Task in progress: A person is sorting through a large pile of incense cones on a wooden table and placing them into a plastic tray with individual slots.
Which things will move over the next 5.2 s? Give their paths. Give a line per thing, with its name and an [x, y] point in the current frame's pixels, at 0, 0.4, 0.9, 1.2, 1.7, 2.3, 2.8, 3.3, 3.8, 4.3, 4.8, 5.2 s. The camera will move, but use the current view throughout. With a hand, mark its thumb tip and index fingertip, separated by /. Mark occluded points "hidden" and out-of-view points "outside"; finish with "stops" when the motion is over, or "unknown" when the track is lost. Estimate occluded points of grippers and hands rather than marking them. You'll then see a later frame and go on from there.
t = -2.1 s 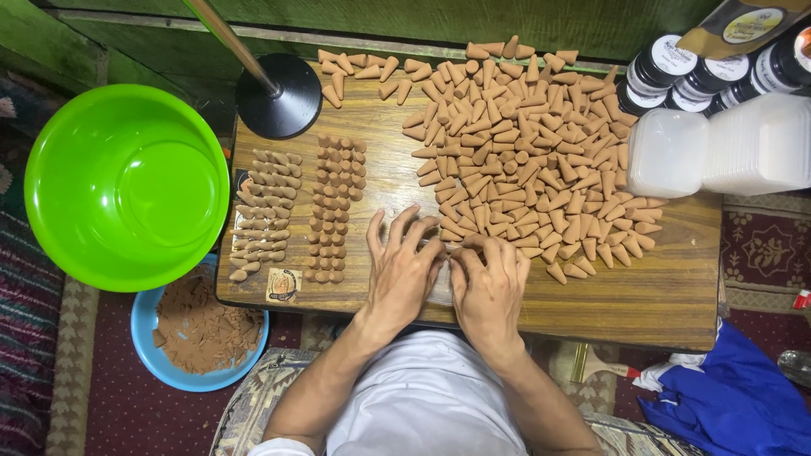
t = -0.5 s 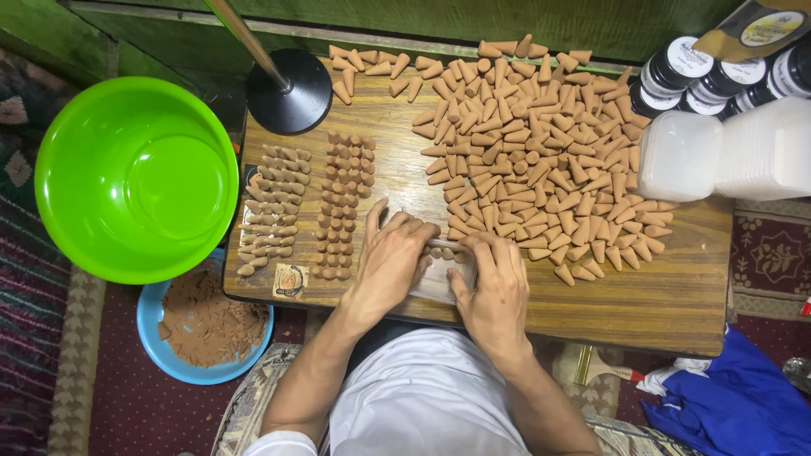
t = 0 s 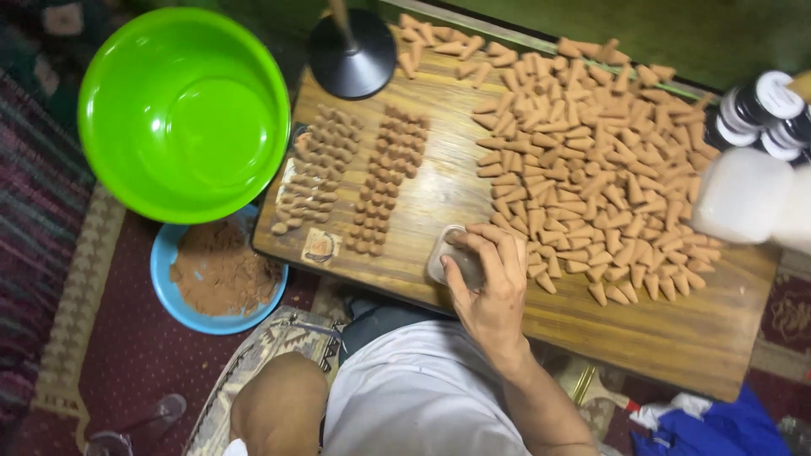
clear plastic tray: [456, 257] [477, 260] stops
small brown incense cone: [280, 228] [280, 228] [278, 226] [278, 225] [272, 245] [367, 269] [453, 264] [452, 251] [449, 246] [446, 246] hidden hidden
right hand: [446, 253]/[456, 238] [343, 260]/[345, 248] [257, 242]/[252, 239] [260, 232]/[259, 229] [251, 252]/[250, 250] [368, 285]/[361, 277] [466, 271]/[460, 265] [470, 264]/[460, 255] [462, 264]/[457, 245] [456, 265]/[456, 247] [361, 267]/[362, 254] [295, 232]/[297, 230]

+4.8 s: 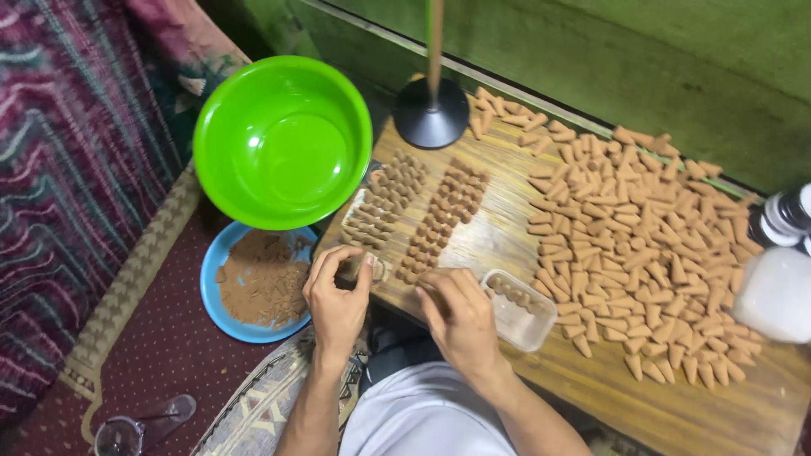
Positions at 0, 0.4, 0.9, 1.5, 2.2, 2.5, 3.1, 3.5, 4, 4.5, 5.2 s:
small brown incense cone: hidden hidden [344, 246] [424, 299] [516, 303] [513, 302] [511, 301] [507, 304] hidden hidden hidden
left hand: [363, 258]/[361, 255] [338, 248]/[335, 241] [336, 248]/[339, 246] [418, 300]/[420, 296] [514, 307]/[512, 300] [511, 308]/[510, 299] [510, 308]/[507, 301] [491, 304]/[491, 298] [367, 261]/[363, 254] [324, 238]/[323, 233] [326, 241]/[328, 236]
right hand: [417, 291]/[420, 279] [358, 251]/[359, 250] [352, 252]/[353, 252] [425, 305]/[428, 298] [517, 310]/[521, 303] [512, 308]/[515, 304] [510, 308]/[514, 304] [516, 315]/[522, 307] [421, 299]/[425, 293] [346, 242]/[347, 238] [341, 242]/[343, 242]

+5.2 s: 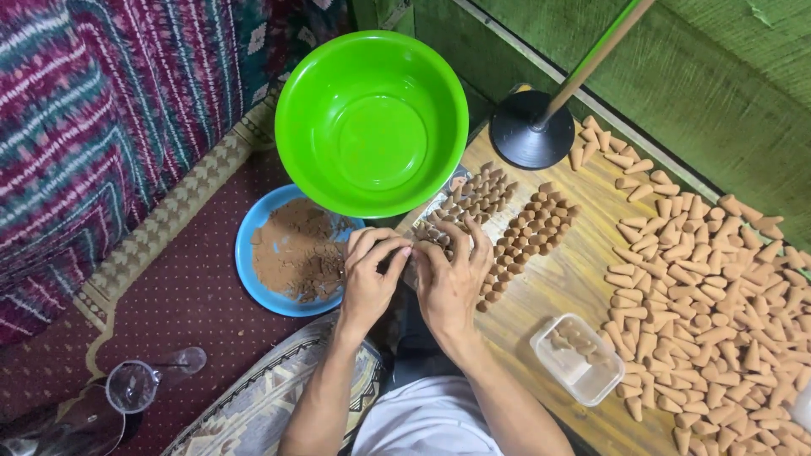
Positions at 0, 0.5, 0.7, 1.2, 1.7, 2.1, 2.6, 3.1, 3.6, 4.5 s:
small brown incense cone: [413, 247] [471, 319] [534, 350] [604, 372] [591, 365] [592, 365] hidden hidden hidden hidden
small brown incense cone: hidden hidden hidden hidden hidden hidden hidden hidden [429, 242] [486, 315]
left hand: [406, 247]/[408, 243] [467, 320]/[469, 317] [532, 349]/[530, 347] [602, 374]/[599, 369] [588, 369]/[582, 362] [588, 370]/[587, 361] [563, 352]/[563, 343] [431, 267]/[424, 254] [423, 244]/[423, 240] [481, 319]/[484, 315]
right hand: [416, 249]/[420, 250] [472, 323]/[476, 324] [535, 354]/[535, 356] [604, 378]/[607, 377] [593, 369]/[594, 368] [591, 370]/[593, 367] [592, 367]/[601, 365] [462, 294]/[470, 291] [431, 254]/[436, 251] [485, 320]/[484, 316]

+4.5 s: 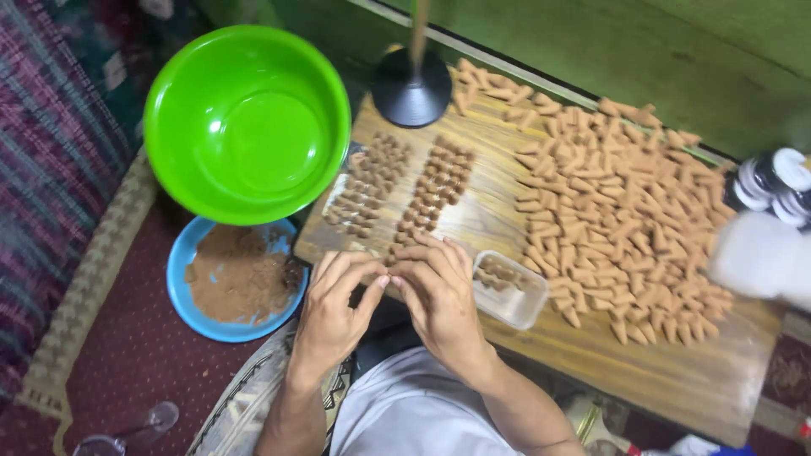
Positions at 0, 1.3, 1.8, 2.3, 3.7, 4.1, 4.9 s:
small brown incense cone: [388, 272] [526, 293] [526, 291] [520, 283] hidden hidden hidden
small brown incense cone: hidden hidden hidden hidden [344, 220] [346, 239] [545, 304]
left hand: [385, 278]/[387, 273] [524, 297]/[518, 293] [523, 294]/[520, 291] [513, 291]/[515, 282] [338, 222]/[339, 220] [341, 245]/[344, 242] [544, 307]/[541, 297]
right hand: [390, 277]/[389, 274] [526, 299]/[526, 296] [525, 296]/[526, 294] [537, 296]/[541, 285] [350, 227]/[349, 225] [352, 244]/[350, 243] [548, 310]/[547, 304]

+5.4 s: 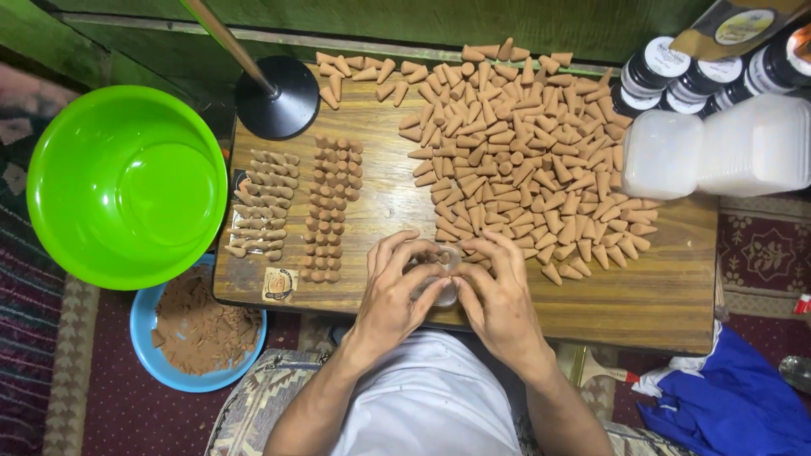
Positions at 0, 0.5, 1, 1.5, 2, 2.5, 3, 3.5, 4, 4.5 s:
clear plastic tray: [441, 272] [439, 270] [435, 268] [417, 271] stops
small brown incense cone: hidden hidden hidden hidden hidden [253, 258] [252, 260] [291, 287] [388, 275] [398, 277]
left hand: [448, 278]/[442, 277] [450, 276]/[442, 276] [441, 278]/[434, 267] [398, 275]/[393, 266] [257, 276]/[246, 271] [245, 263]/[241, 257] [245, 264]/[242, 262] [286, 292]/[286, 286] [383, 277]/[384, 273] [396, 281]/[393, 278]
right hand: [456, 277]/[453, 273] [454, 275]/[451, 271] [453, 274]/[452, 269] [411, 271]/[409, 260] [273, 275]/[277, 267] [266, 258]/[266, 256] [262, 263]/[264, 260] [295, 288]/[296, 288] [392, 280]/[391, 278] [401, 284]/[400, 287]

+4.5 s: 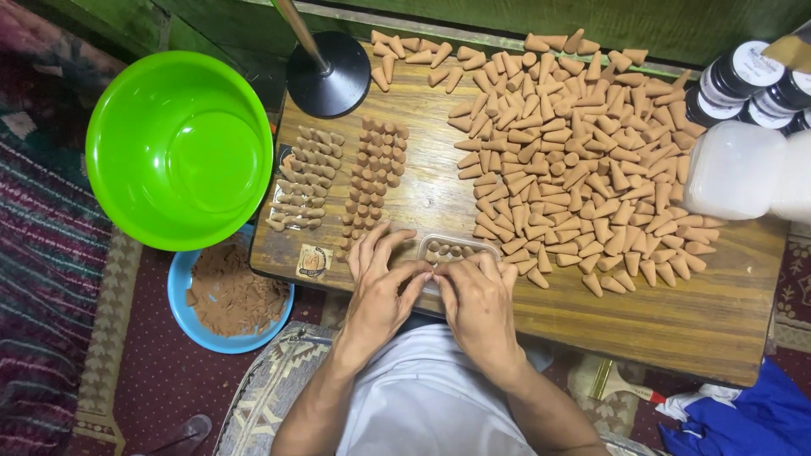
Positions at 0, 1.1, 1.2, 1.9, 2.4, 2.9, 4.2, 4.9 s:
small brown incense cone: hidden hidden hidden hidden [246, 222] [247, 234] [445, 278] [438, 276]
left hand: [431, 273]/[428, 270] [373, 264]/[367, 257] [346, 261]/[335, 251] [247, 231]/[238, 223] [244, 227]/[242, 222] [242, 242]/[241, 237] [440, 280]/[441, 277] [423, 281]/[435, 278]
right hand: [436, 276]/[435, 279] [396, 267]/[396, 269] [372, 265]/[372, 264] [248, 231]/[246, 221] [259, 225]/[253, 221] [256, 237]/[255, 235] [447, 279]/[443, 277] [444, 278]/[439, 281]

